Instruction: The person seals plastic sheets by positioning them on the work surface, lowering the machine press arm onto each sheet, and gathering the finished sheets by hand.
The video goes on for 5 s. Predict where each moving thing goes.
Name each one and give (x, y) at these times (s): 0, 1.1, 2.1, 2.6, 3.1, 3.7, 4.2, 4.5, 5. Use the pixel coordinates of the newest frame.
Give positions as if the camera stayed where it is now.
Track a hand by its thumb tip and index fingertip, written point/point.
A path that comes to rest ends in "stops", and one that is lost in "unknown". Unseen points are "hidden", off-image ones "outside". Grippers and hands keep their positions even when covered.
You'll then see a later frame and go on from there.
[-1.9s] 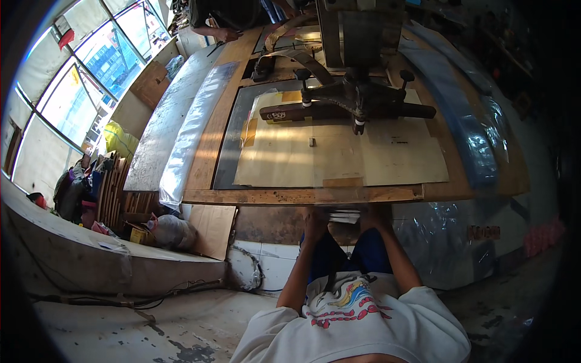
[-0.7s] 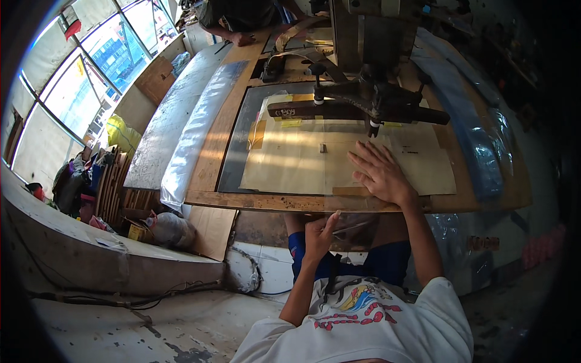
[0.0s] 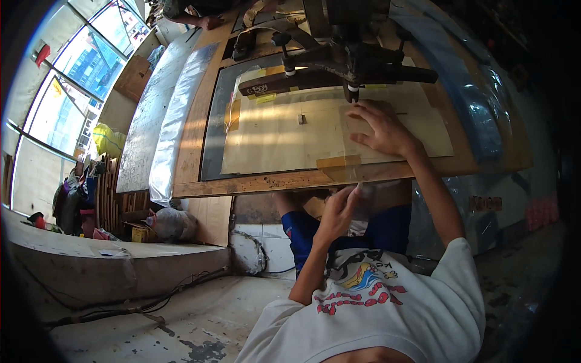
clear plastic sheet: (345, 154) (352, 155) (359, 168) (398, 178) (443, 141) (467, 88) (459, 80) stops
left hand: (357, 189)/(357, 191) (353, 190)/(355, 185) (355, 201)/(362, 193) (354, 192)/(363, 186) (443, 152)/(457, 150) outside (183, 155)/(173, 146) (181, 167)/(172, 166) (163, 150)/(159, 156)
right hand: (355, 133)/(348, 111) (351, 131)/(342, 111) (359, 132)/(352, 114) (447, 169)/(445, 146) (510, 104)/(516, 106) (500, 154)/(498, 148) (508, 137)/(515, 130) (498, 145)/(499, 140) (400, 147)/(397, 143)

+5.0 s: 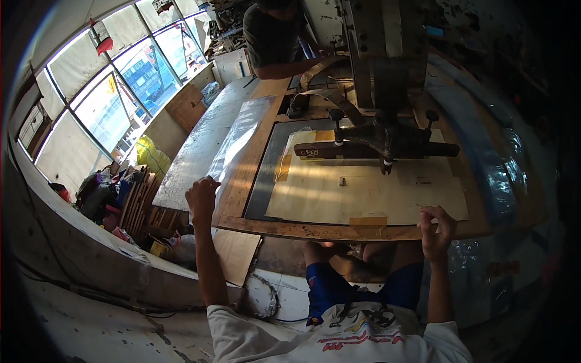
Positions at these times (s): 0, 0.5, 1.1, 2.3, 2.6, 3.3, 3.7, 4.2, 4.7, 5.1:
clear plastic sheet: (234, 145) (285, 208) (331, 252) (377, 226) (376, 216) (382, 210) (381, 208) (384, 205) (381, 205) (379, 205)
left hand: (217, 180)/(211, 184) (336, 286)/(335, 280) (286, 243)/(293, 222) (363, 265)/(364, 259) (359, 264)/(359, 258) (361, 258)/(362, 254) (360, 258)/(360, 255) (364, 262)/(364, 258) stops
right hand: (422, 211)/(420, 208) (341, 261)/(335, 242) (391, 285)/(382, 278) (379, 214)/(378, 193) (369, 211)/(373, 190) (372, 213)/(378, 188) (373, 217)/(378, 190) (378, 213)/(383, 185) (377, 217)/(380, 195) (376, 211)/(381, 191)

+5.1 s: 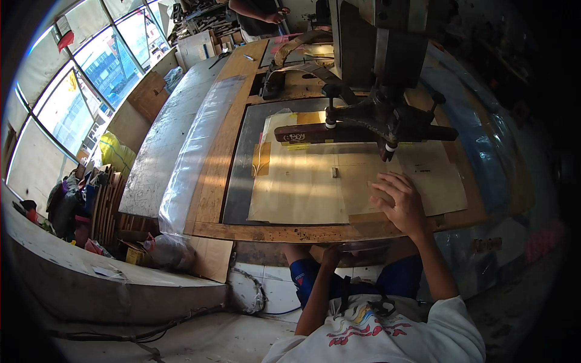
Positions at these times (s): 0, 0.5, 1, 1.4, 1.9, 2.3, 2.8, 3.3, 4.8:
left hand: (346, 251)/(347, 246) (346, 247)/(345, 242) (346, 247)/(344, 240) (325, 279)/(328, 279) (302, 105)/(306, 101) (324, 131)/(333, 121) (323, 128)/(335, 118) (316, 127)/(323, 119) (290, 115)/(296, 113)
right hand: (372, 203)/(374, 179) (369, 215)/(369, 184) (370, 214)/(371, 185) (371, 217)/(372, 187) (367, 216)/(369, 187) (372, 226)/(378, 205) (366, 229)/(375, 204) (366, 230)/(370, 204) (352, 246)/(345, 225)

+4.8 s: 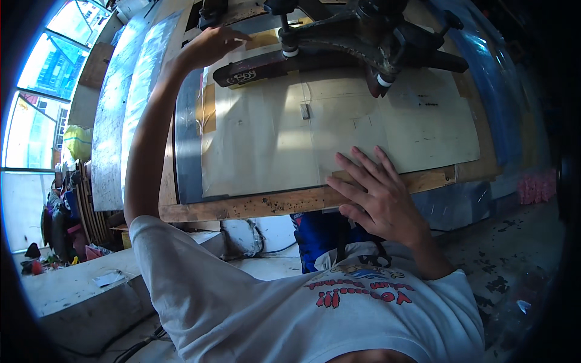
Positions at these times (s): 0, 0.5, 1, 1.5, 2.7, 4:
clear plastic sheet: (340, 132) (351, 135) (352, 144) (350, 138) (347, 140) (348, 133)
left hand: (242, 41)/(250, 36) (339, 204)/(319, 166) (329, 211)/(312, 205) (345, 204)/(340, 201) (334, 200)/(336, 200) (334, 196)/(338, 201)
right hand: (342, 206)/(331, 179) (395, 228)/(405, 227) (394, 179)/(394, 165) (374, 160)/(370, 129) stops

